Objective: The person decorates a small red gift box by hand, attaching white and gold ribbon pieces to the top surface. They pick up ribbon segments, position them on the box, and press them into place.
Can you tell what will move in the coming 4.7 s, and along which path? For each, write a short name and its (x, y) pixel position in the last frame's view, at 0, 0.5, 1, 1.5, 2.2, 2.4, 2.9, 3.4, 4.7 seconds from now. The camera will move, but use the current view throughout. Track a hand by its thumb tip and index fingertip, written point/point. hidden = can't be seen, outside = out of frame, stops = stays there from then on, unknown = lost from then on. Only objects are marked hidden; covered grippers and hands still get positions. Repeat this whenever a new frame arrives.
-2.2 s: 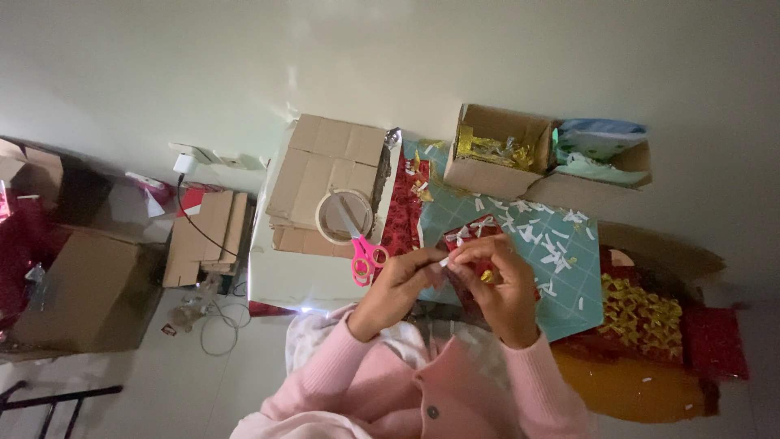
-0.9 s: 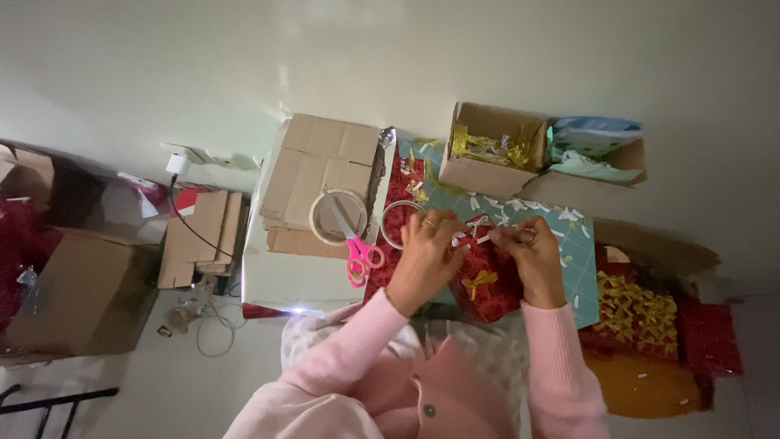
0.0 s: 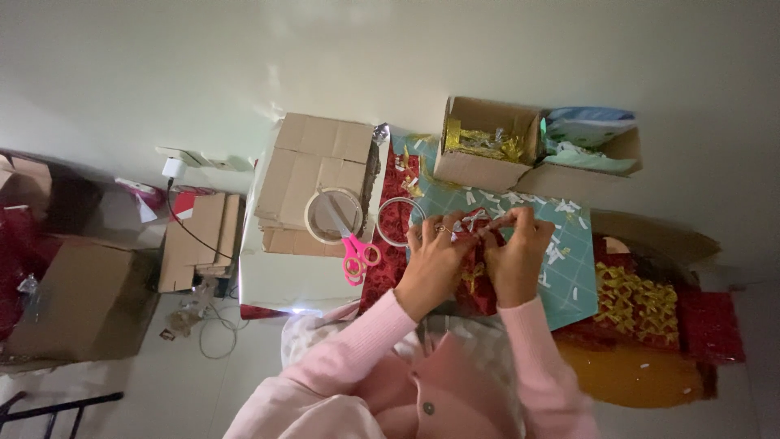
small red gift box: (479, 262) (479, 262) (479, 262) (462, 256) (468, 258) (469, 258) (469, 257) (470, 259) (463, 258)
gold ribbon bow: (473, 274) (473, 274) (453, 255) (391, 261) stops
left hand: (455, 260)/(468, 247) (455, 255)/(463, 246) (448, 247)/(451, 239) (466, 298)/(471, 268) (462, 301)/(472, 274) stops
right hand: (481, 233)/(507, 223) (492, 223)/(514, 215) (465, 230)/(469, 220) (451, 231)/(455, 223) (453, 234)/(458, 227) (451, 230)/(458, 226) (452, 230)/(462, 229) (455, 232)/(455, 227) (450, 236)/(453, 232)

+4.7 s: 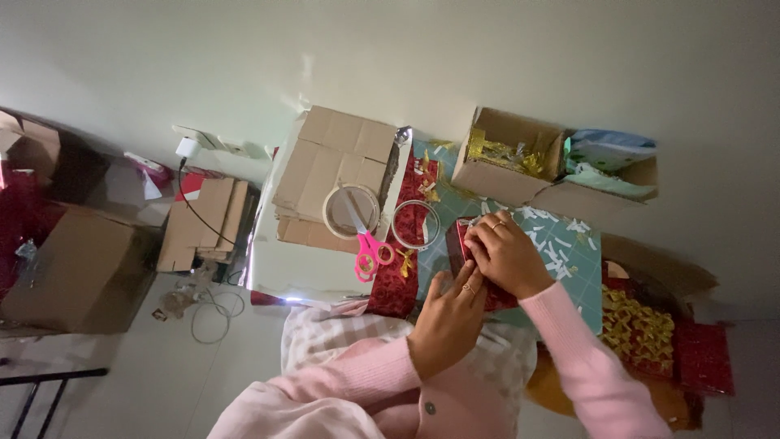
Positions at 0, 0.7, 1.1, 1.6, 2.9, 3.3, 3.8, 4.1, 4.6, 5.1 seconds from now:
right hand: (469, 240)/(472, 237) (530, 241)/(528, 233) (495, 236)/(502, 232) (497, 228)/(499, 225) (500, 235)/(498, 233) (502, 238)/(498, 236) (500, 232)/(503, 226) (499, 229)/(501, 227) (502, 226)/(503, 227) (503, 235)/(499, 230)

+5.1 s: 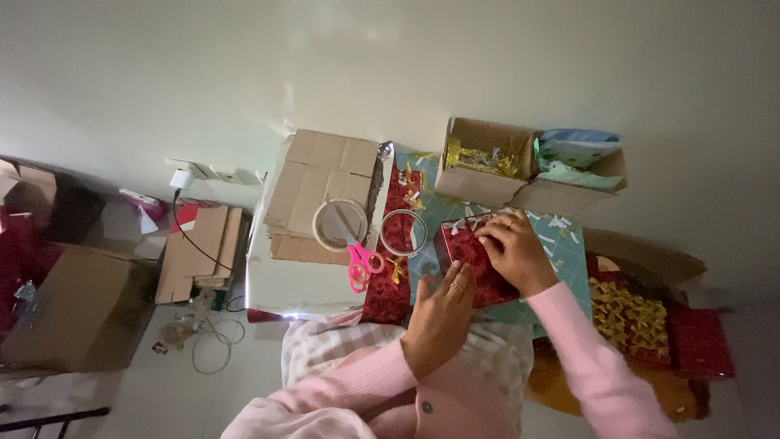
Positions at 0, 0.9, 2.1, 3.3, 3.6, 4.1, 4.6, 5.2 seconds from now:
gold ribbon bow: (396, 268) (396, 268) (396, 268) (396, 268) (399, 267) (404, 265) (438, 275) (463, 263)
left hand: (465, 306)/(472, 276) (463, 301)/(471, 277) (462, 304)/(472, 278) (467, 311)/(470, 271) (402, 257)/(404, 256) (402, 268)/(414, 264) (429, 286)/(446, 265) (433, 266)/(439, 253)
right hand: (482, 238)/(478, 234) (478, 235)/(482, 224) (479, 234)/(485, 233) (526, 232)/(533, 228) (543, 230)/(534, 227) (513, 239)/(508, 233) (447, 278)/(450, 259) (479, 260)/(479, 257)

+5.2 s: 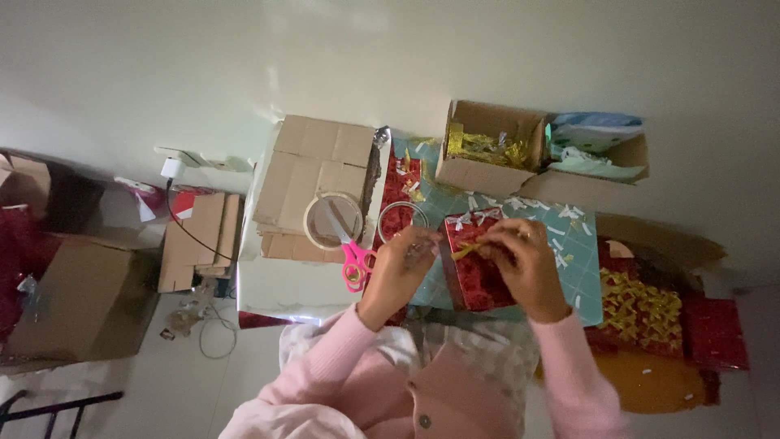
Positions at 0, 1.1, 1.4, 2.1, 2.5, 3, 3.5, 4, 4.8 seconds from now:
gold ribbon bow: (468, 249) (469, 235) (469, 227) (465, 245) stops
gold ribbon bow: hidden hidden hidden hidden (514, 160) (483, 234) (490, 283) (466, 289) (475, 258)
left hand: (436, 252)/(442, 238) (461, 254)/(468, 238) (452, 250)/(466, 238) (435, 208)/(451, 202) (462, 180)/(474, 164) (485, 241)/(486, 225) (437, 273)/(451, 264) (463, 275)/(461, 282) (473, 271)/(464, 261)
right hand: (485, 245)/(485, 241) (477, 233)/(474, 232) (524, 212)/(513, 209) (517, 153)/(522, 158) (522, 144)/(524, 140) (502, 242)/(506, 212) (503, 299)/(502, 308) (527, 283)/(521, 289) (494, 265)/(499, 254)

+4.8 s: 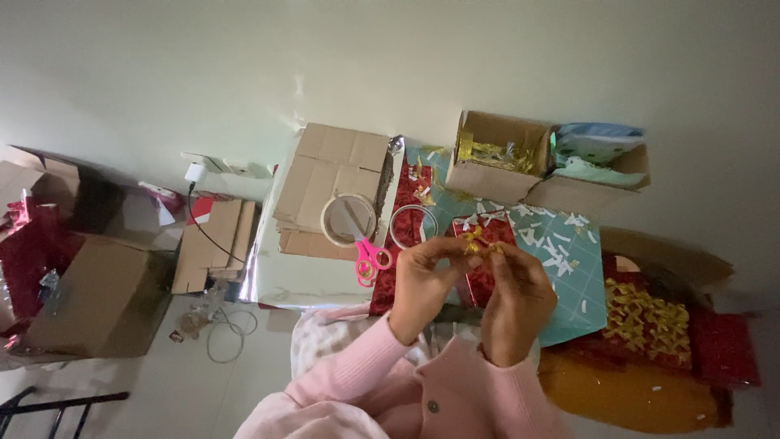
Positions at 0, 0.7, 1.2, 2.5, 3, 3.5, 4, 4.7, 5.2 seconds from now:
gold ribbon bow: (479, 249) (465, 265) (463, 276) (459, 266) (454, 265) (462, 269) (462, 287) (470, 268) (465, 262)
left hand: (477, 261)/(469, 251) (458, 276)/(460, 252) (469, 278)/(451, 249) (460, 271)/(455, 254) (453, 273)/(443, 254) (454, 257)/(446, 252) (462, 282)/(438, 259) (453, 264)/(418, 259) (454, 254)/(426, 263)
right hand: (496, 256)/(501, 246) (469, 270)/(475, 269) (476, 273)/(469, 275) (469, 268)/(480, 266) (464, 267)/(473, 267) (469, 271)/(478, 280) (474, 283)/(473, 286) (474, 279)/(493, 253) (471, 268)/(485, 249)

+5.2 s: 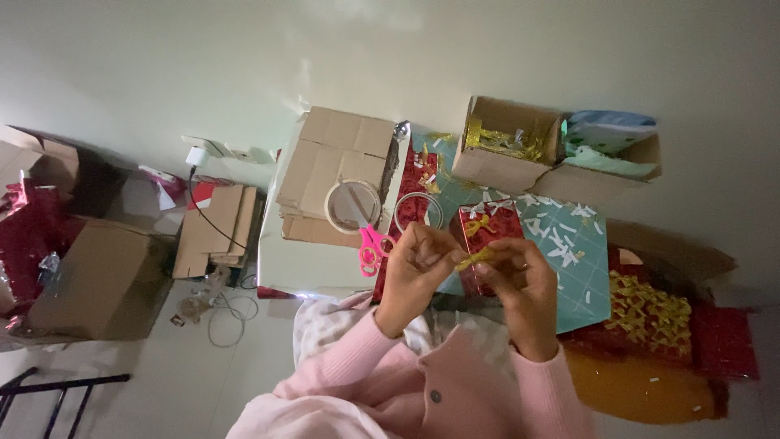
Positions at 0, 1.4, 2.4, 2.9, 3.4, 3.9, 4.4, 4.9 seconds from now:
gold ribbon bow: (472, 259) (501, 221) hidden hidden (508, 220) stops
left hand: (460, 251)/(431, 259) (483, 232)/(494, 226) (498, 235)/(489, 193) (496, 243)/(491, 194) (432, 210)/(423, 163) (463, 194)/(471, 172) (475, 162)/(491, 145) (478, 185)/(494, 165)
right hand: (477, 265)/(491, 246) (509, 217)/(509, 218) (498, 197)/(495, 176) (502, 207)/(492, 189) (551, 201)/(539, 190) (528, 195)/(526, 186) (542, 129)/(541, 120) (541, 134)/(541, 136)

